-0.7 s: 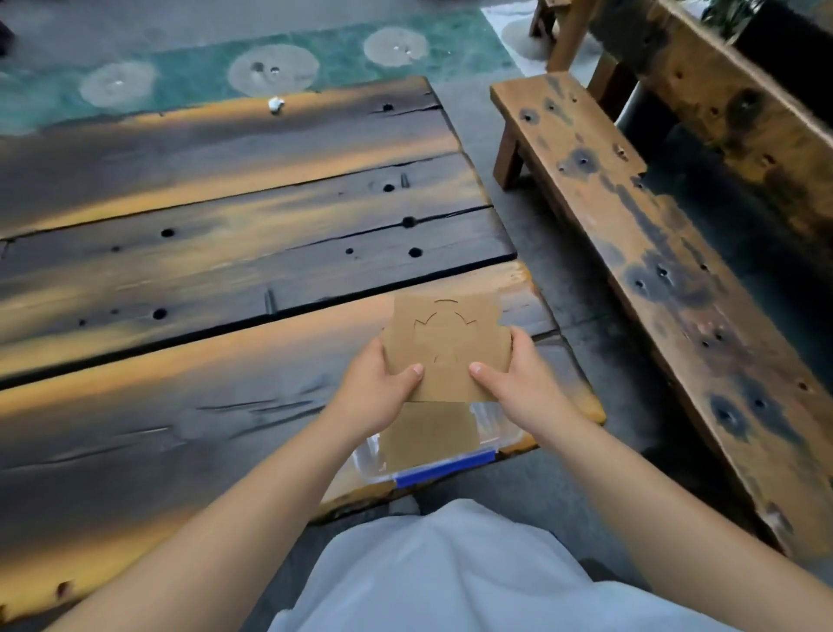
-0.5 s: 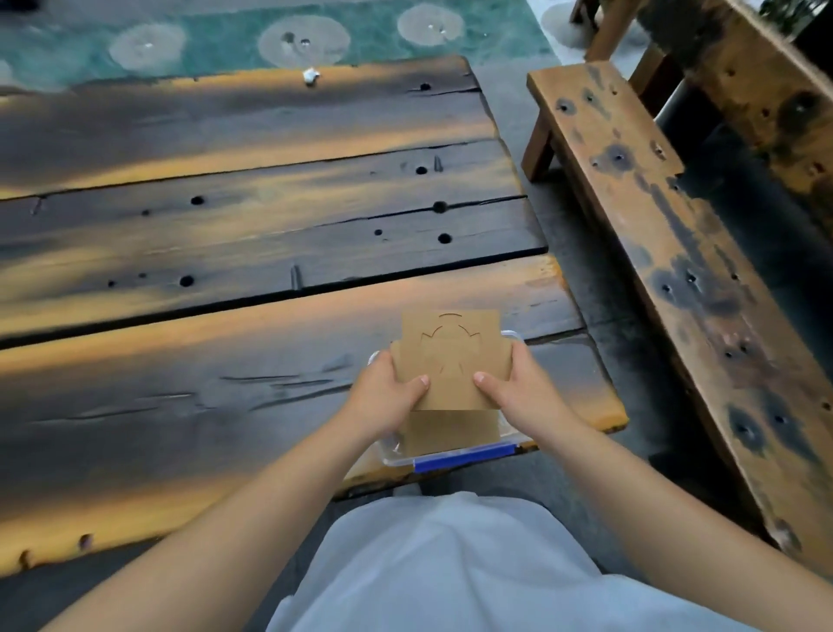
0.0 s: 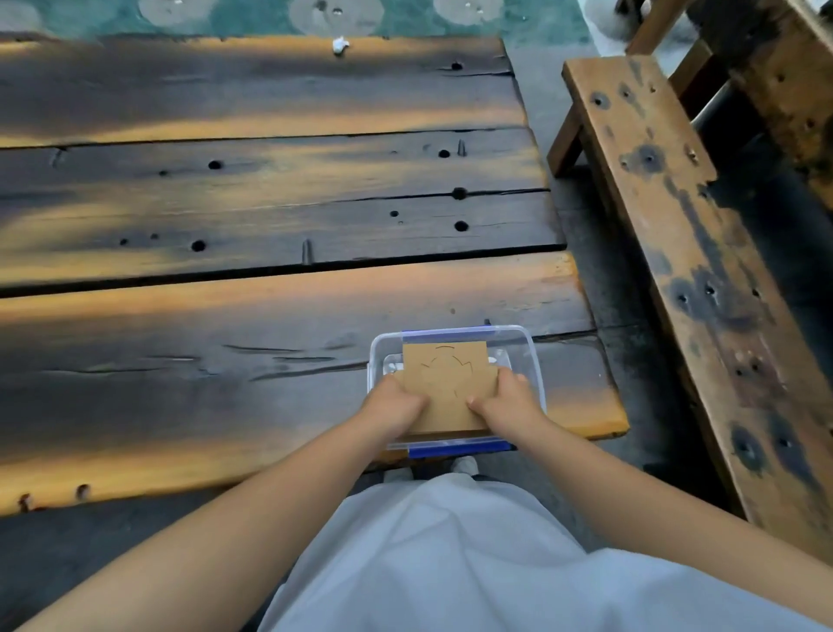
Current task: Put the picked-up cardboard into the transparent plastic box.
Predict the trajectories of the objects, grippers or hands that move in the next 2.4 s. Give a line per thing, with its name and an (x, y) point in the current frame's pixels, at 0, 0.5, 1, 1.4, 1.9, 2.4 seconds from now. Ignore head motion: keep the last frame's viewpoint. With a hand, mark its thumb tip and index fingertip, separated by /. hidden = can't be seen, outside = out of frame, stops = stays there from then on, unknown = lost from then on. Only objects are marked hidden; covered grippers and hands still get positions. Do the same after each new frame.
brown die-cut cardboard: (446, 386) (450, 396) (454, 396) (457, 395) (484, 392) (482, 390)
left hand: (424, 395)/(422, 386) (424, 398)/(419, 396) (425, 371)/(428, 383) (434, 376)/(428, 380) (467, 380)/(441, 374) (403, 408)/(383, 406)
right hand: (466, 396)/(486, 381) (470, 407)/(487, 394) (493, 366)/(511, 338) (527, 369)/(532, 364) (534, 363)/(524, 367) (529, 368)/(521, 370)

